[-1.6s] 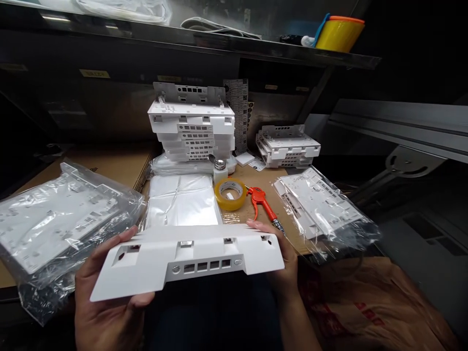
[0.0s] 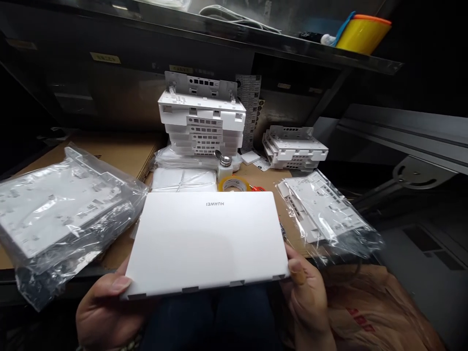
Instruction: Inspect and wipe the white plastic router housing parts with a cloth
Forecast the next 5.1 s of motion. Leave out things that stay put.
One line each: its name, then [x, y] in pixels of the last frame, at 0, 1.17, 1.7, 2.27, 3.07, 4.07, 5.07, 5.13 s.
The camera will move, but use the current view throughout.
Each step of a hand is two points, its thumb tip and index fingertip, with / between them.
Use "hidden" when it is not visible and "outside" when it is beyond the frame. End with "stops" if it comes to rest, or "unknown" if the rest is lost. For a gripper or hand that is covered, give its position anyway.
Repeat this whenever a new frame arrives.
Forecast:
white plastic router housing panel: [208, 242] [203, 249] [179, 247] [148, 246] [166, 232] [168, 225] [164, 243] [159, 246]
small white wiping cloth: [234, 193] [234, 193] [234, 193] [230, 178] [224, 159] [169, 226] [229, 171] [242, 166]
right hand: [289, 258]/[271, 241] [273, 266]/[265, 246] [255, 200]/[250, 195] [230, 193]/[235, 192] [227, 158]/[227, 159] [176, 234]/[167, 232] [237, 174]/[233, 173] [249, 167]/[246, 166]

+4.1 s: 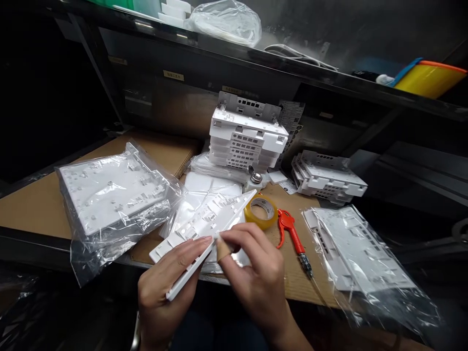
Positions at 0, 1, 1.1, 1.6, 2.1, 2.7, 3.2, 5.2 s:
white plastic router housing panel: [205, 234] [202, 253] [198, 256] [200, 252] [201, 244] [212, 249] [230, 233] hidden
small white wiping cloth: [218, 240] [276, 194] [288, 191] [286, 212] [206, 253] [289, 200] [278, 261] [285, 248]
left hand: [198, 261]/[209, 248] [192, 273]/[196, 264] [190, 274]/[191, 265] [193, 264]/[192, 259] [188, 267]/[199, 258] [200, 267]/[208, 261] unknown
right hand: [219, 248]/[213, 244] [279, 197]/[274, 195] [290, 192]/[287, 190] [287, 215]/[287, 213] [212, 258]/[206, 254] [284, 202]/[283, 200] [279, 261]/[276, 255] [287, 258]/[282, 251]

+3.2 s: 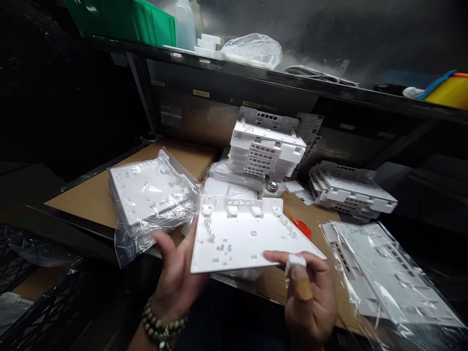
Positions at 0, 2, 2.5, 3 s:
white plastic router housing panel: [249, 234] hidden hidden [225, 269]
small white wiping cloth: [295, 262] [296, 253] [319, 236] [306, 225]
right hand: [296, 264]/[292, 259] [303, 265]/[298, 257] [326, 244]/[324, 236] [315, 236]/[310, 228]

